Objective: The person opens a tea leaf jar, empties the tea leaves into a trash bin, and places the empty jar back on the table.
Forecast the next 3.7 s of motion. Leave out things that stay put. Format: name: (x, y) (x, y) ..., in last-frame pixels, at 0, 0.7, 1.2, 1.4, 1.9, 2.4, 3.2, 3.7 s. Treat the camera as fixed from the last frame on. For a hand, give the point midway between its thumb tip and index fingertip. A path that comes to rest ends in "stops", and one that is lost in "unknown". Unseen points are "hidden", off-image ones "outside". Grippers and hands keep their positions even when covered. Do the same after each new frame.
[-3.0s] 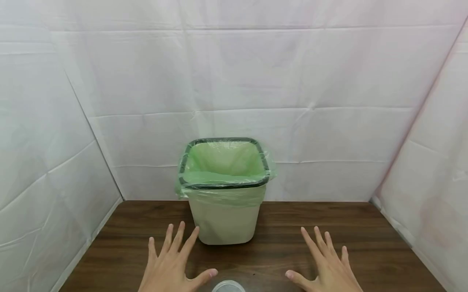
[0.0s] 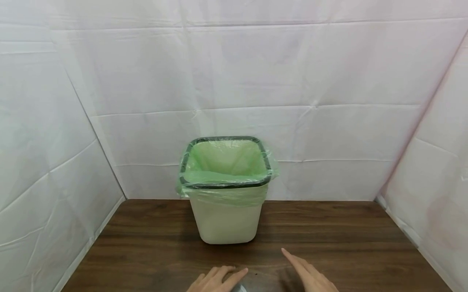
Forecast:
clear plastic jar of tea leaves: hidden hidden hidden hidden (251, 291) (261, 290) (269, 289) (270, 288)
clear round jar lid: (238, 289) (239, 289) (239, 288) (241, 288) (245, 288) (247, 287) (252, 284) (254, 284)
left hand: (252, 283) (251, 288) (249, 287) (250, 287) (254, 285) (256, 281) (260, 277) (262, 276)
right hand: (279, 266) (277, 265) (275, 266) (273, 267) (270, 271) (266, 275) (260, 279) (258, 278)

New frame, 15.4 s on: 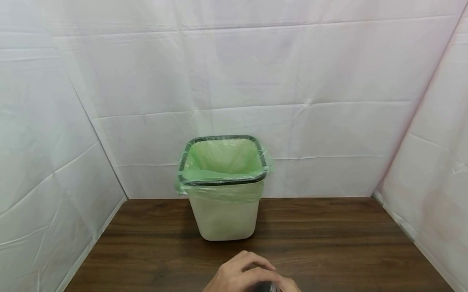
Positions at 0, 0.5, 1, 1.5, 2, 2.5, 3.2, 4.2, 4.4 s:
clear plastic jar of tea leaves: hidden hidden (270, 282) (272, 279) (273, 277) (275, 276) (280, 273) (283, 271) (283, 270)
clear round jar lid: (263, 287) (254, 282) (246, 280) (241, 279) (237, 281) (235, 282) (238, 284) (242, 287) (242, 289)
left hand: (277, 283) (270, 278) (264, 274) (257, 274) (253, 272) (253, 274) (249, 277) (247, 285) (246, 286)

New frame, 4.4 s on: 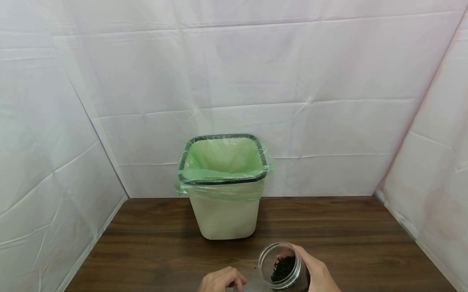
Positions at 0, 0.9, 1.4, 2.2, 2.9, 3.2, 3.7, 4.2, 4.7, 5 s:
clear plastic jar of tea leaves: (284, 269) (287, 269) (285, 266) (288, 257) (292, 250) (292, 248) (292, 245) (294, 240) (293, 233) (296, 225)
left hand: (247, 285) outside (252, 288) (247, 279) (235, 249) (226, 238) (213, 224) (204, 211) (194, 202) (188, 194)
right hand: (280, 262) (283, 262) (280, 258) (282, 248) (287, 241) (290, 238) (290, 236) (291, 232) (290, 225) (293, 216)

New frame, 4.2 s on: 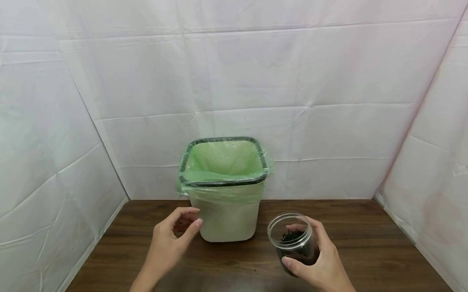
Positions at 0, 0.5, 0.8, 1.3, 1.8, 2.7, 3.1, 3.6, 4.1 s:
clear plastic jar of tea leaves: (293, 242) (293, 235) (296, 227) (299, 217) (299, 209) (296, 195) (293, 185) (291, 176) (287, 169)
left hand: (205, 213) (194, 204) (189, 195) (181, 186) (178, 178) (178, 169) (181, 166) (183, 166) (187, 165)
right hand: (291, 234) (290, 227) (293, 218) (297, 206) (300, 202) (299, 188) (295, 178) (292, 169) (292, 165)

